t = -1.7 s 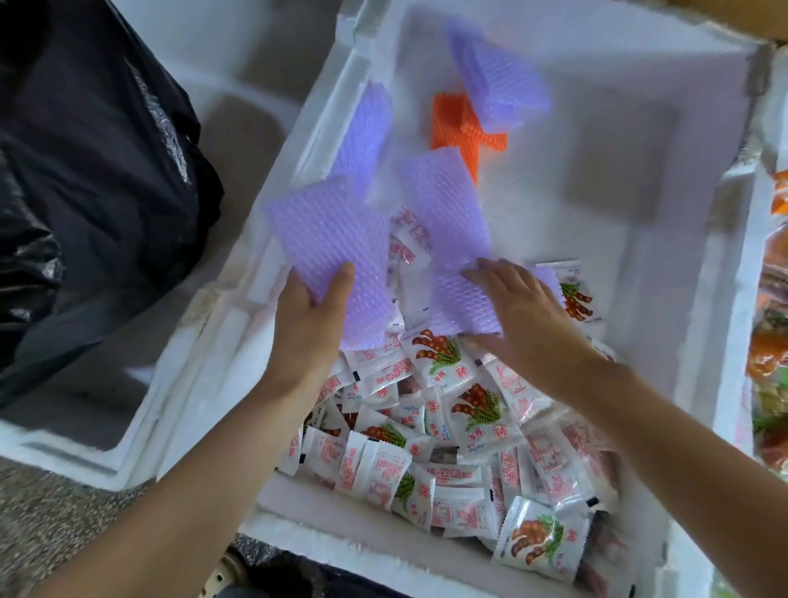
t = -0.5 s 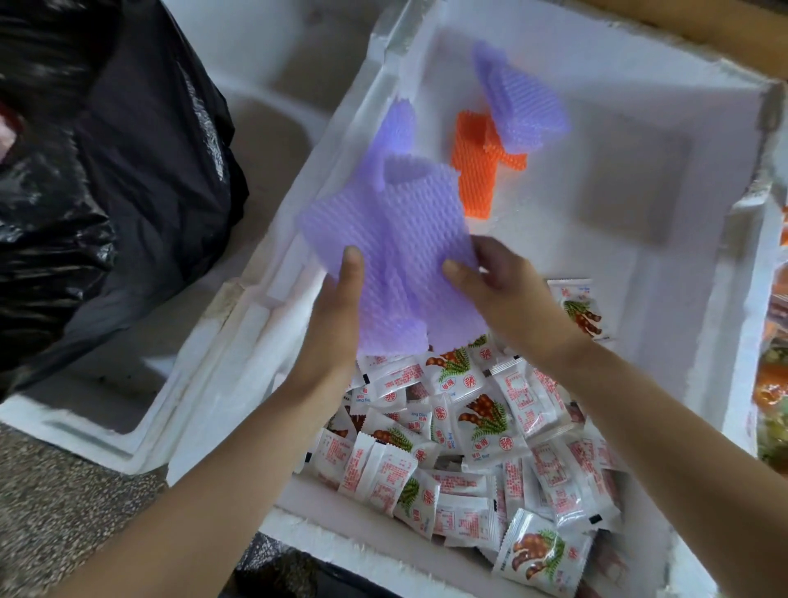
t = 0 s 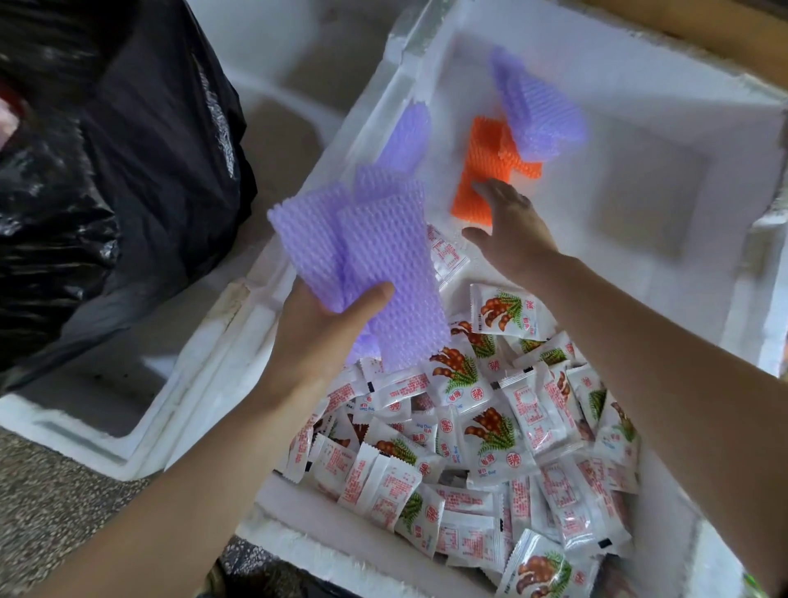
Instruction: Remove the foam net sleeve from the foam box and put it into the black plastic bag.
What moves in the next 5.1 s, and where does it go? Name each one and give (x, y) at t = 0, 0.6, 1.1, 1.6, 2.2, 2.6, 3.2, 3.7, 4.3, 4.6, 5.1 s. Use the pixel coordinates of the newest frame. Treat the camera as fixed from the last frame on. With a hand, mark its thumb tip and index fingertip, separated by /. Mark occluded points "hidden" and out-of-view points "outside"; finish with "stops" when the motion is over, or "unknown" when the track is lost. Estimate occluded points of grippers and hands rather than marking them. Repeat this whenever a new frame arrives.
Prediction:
bunch of purple foam net sleeves: (351, 261) (364, 258) (358, 253) (345, 257) (366, 273) (368, 296) (368, 296) (381, 303) (362, 371) (17, 467) hidden
orange foam net sleeve: (480, 170) (447, 230) (426, 254) (413, 260) (393, 318) hidden hidden hidden (403, 369) hidden hidden
purple and orange foam net sleeves: (538, 113) (538, 113) (538, 113) (526, 165) (437, 263) (412, 301) (408, 298) (420, 301) (446, 432) hidden hidden
purple foam net sleeve: (405, 142) (405, 142) (405, 142) (405, 142) (405, 142) (405, 142) (392, 190) (485, 309) (541, 437) hidden hidden
left hand: (388, 283)/(366, 251) (401, 265)/(396, 263) (415, 285)/(393, 263) (407, 289)/(384, 262) (446, 304)/(377, 261) (427, 349)/(330, 284) (426, 356)/(335, 271) (432, 352)/(347, 275) (401, 517)/(329, 315) unknown
right hand: (467, 225)/(474, 180) (455, 294)/(449, 279) (524, 186)/(564, 169) (487, 198)/(514, 215) (410, 348)/(452, 278) (459, 294)/(453, 268) (409, 184)/(413, 157) (458, 314)/(470, 301) (411, 469)/(462, 359) outside/(341, 420) unknown

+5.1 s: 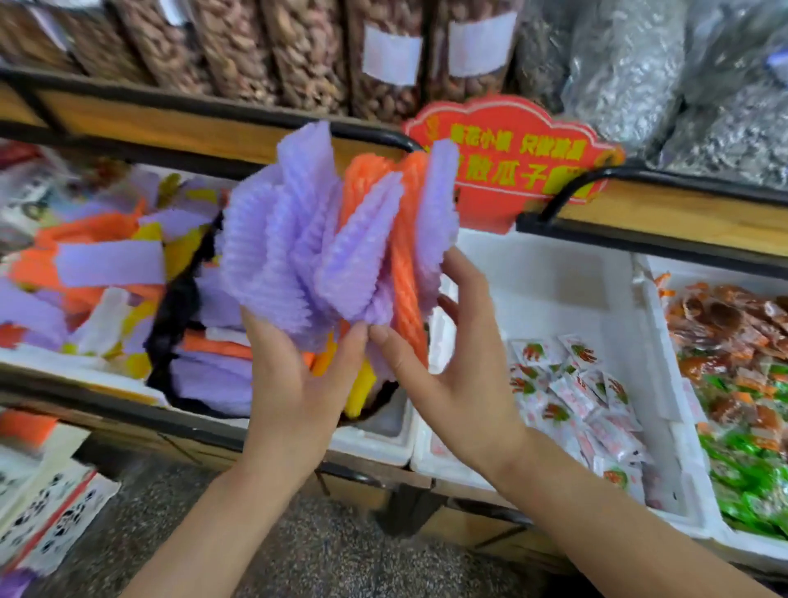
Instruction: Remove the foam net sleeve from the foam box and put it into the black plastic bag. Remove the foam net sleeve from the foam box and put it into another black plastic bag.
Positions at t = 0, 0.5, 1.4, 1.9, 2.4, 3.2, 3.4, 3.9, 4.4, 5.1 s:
bunch of purple foam net sleeves: (330, 240) (256, 263) (263, 227) (249, 272) (284, 224) hidden hidden hidden hidden hidden
orange foam net sleeve: (361, 197) (272, 232) hidden hidden hidden hidden hidden hidden hidden hidden
purple and orange foam net sleeves: (379, 247) (291, 261) (285, 211) hidden hidden hidden hidden hidden hidden hidden
purple foam net sleeve: (436, 210) (308, 227) (299, 175) hidden hidden hidden hidden hidden hidden hidden
filled black plastic bag: (246, 345) (246, 345) (330, 330) (343, 324) (342, 337) (319, 356) (316, 354) (299, 353) (290, 404) outside
left hand: (354, 319)/(291, 279) (260, 307)/(220, 271) (175, 264)/(179, 267) (177, 212)/(186, 222) (269, 221)/(271, 234) (216, 167)/(226, 179) (206, 199)/(228, 214) (206, 171)/(232, 176) (109, 284)/(181, 299) outside
right hand: (371, 321)/(423, 244) (287, 290)/(314, 249) (261, 252)/(305, 200) (255, 271)/(259, 227) (297, 243)/(322, 190) (251, 185)/(244, 198) (239, 223)/(233, 231) (214, 200)/(222, 192) (168, 308)/(119, 279) outside

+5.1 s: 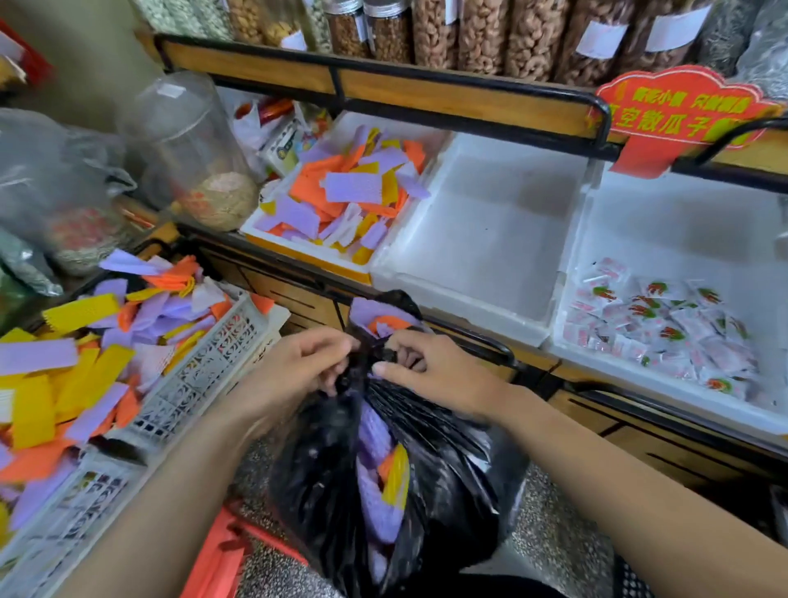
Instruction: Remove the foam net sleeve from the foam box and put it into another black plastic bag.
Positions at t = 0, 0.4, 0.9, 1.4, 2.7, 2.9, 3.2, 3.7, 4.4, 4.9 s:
filled black plastic bag: (394, 456) (384, 434) (402, 425) (390, 483) (343, 445) (320, 407) (305, 359) (276, 321) (226, 299) (222, 291)
left hand: (348, 342)/(359, 350) (341, 385)/(348, 400) (332, 371)/(339, 386) (380, 417)/(378, 429) (306, 391)/(311, 394) (305, 381)/(309, 381) (291, 348)/(294, 342) (252, 324)/(250, 320) (219, 302)/(221, 296) (208, 291)/(206, 288)
right hand: (374, 366)/(398, 370) (377, 389)/(371, 399) (433, 385)/(434, 399) (411, 429)/(420, 436) (342, 403)/(331, 404) (328, 386)/(318, 375) (307, 350)/(297, 343) (278, 325)/(273, 326) (226, 311)/(216, 310) (205, 301)/(211, 298)

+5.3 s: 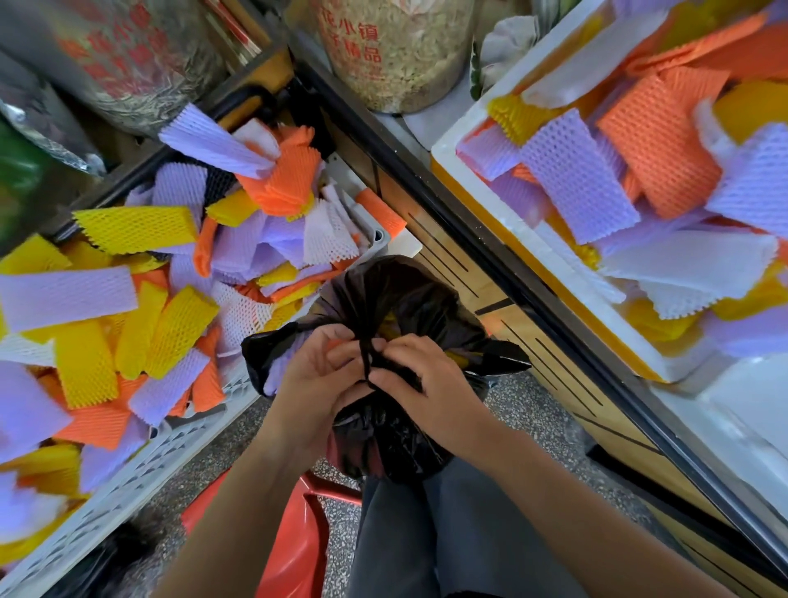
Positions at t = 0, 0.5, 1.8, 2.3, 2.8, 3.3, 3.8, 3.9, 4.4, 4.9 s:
filled black plastic bag: (382, 358) (368, 355) (398, 347) (432, 361) stops
white foam net sleeve: (329, 231) (329, 231) (329, 231) (356, 257) (413, 271) (390, 246) (376, 301) (394, 340) (449, 344) (489, 428)
orange foam net sleeves: (283, 180) (283, 180) (283, 180) (283, 180) (289, 180) (287, 172) (359, 251) (382, 281) (440, 363) (494, 420)
left hand: (369, 358)/(356, 339) (363, 376)/(349, 391) (327, 265)/(306, 253) (350, 280)/(345, 274) (317, 234)/(316, 200) (283, 196)/(277, 175) (361, 305)/(365, 277) (393, 342)/(399, 313) (423, 366)/(409, 360) (468, 412)/(484, 416)
right hand: (372, 367)/(365, 351) (363, 387)/(335, 360) (421, 330)/(433, 335) (383, 283)/(389, 279) (408, 263)/(419, 258) (386, 239)/(395, 235) (374, 257)/(360, 270) (381, 294)/(373, 289) (460, 378)/(450, 361) (502, 424)/(494, 412)

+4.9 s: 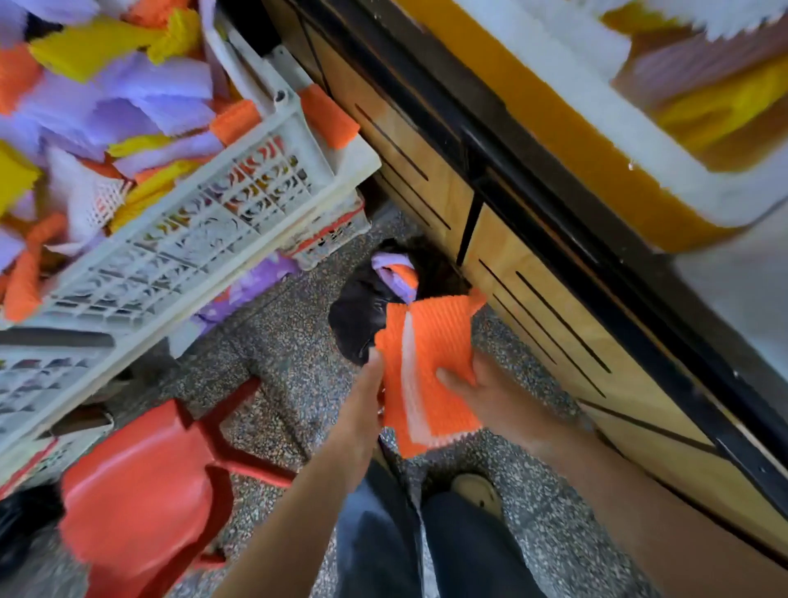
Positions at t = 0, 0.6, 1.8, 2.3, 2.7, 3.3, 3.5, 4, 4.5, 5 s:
white foam net sleeve: (412, 376) (403, 408) (403, 400) (394, 444) (355, 471) outside outside hidden hidden outside
orange foam net sleeves: (431, 370) (422, 415) (413, 410) (407, 456) (373, 469) outside outside hidden hidden outside
orange foam net sleeve: (477, 300) (477, 300) (470, 369) (467, 415) (412, 474) outside outside hidden outside outside
left hand: (384, 349)/(411, 360) (426, 420)/(408, 394) (413, 414)/(403, 398) (413, 451)/(385, 445) (381, 471)/(355, 468) outside outside unknown
right hand: (431, 369)/(427, 354) (452, 391)/(447, 395) (470, 393)/(469, 377) (472, 423)/(477, 414) (420, 531)/(415, 482) outside outside outside outside outside

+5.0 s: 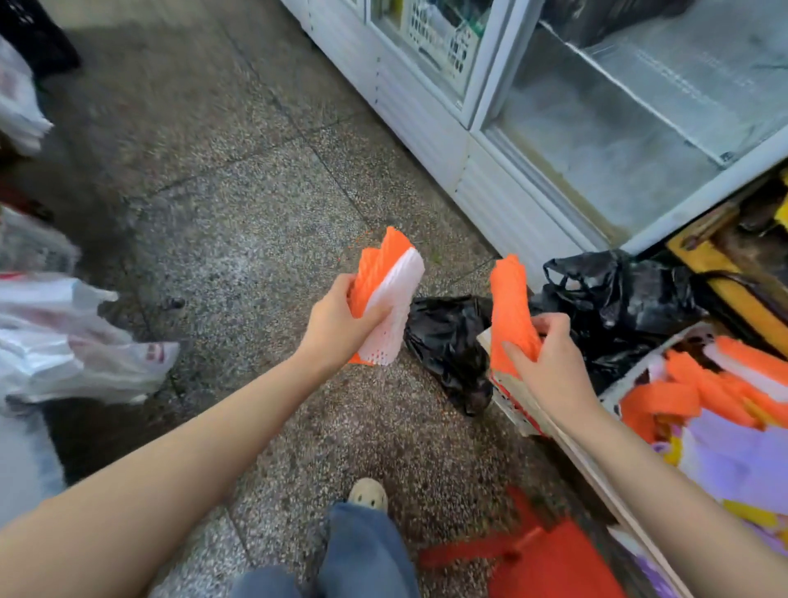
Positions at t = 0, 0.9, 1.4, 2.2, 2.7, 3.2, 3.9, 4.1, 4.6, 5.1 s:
orange foam net sleeves: (373, 281) (474, 252) (455, 345) (446, 348) (495, 268) (650, 269) hidden hidden hidden hidden
orange foam net sleeve: (512, 316) (479, 252) hidden hidden hidden hidden hidden hidden hidden hidden
empty black plastic bag: (449, 345) (449, 345) (449, 345) (425, 317) (446, 246) (550, 211) outside outside outside hidden
left hand: (388, 303)/(366, 281) (470, 245)/(476, 252) (427, 307)/(434, 294) (422, 311)/(421, 311) (458, 253)/(462, 251) (597, 233)/(607, 257) outside unknown
right hand: (506, 343)/(530, 321) (457, 270)/(477, 262) (444, 343)/(462, 344) (437, 344)/(452, 350) (483, 258)/(510, 273) (598, 258)/(635, 284) unknown

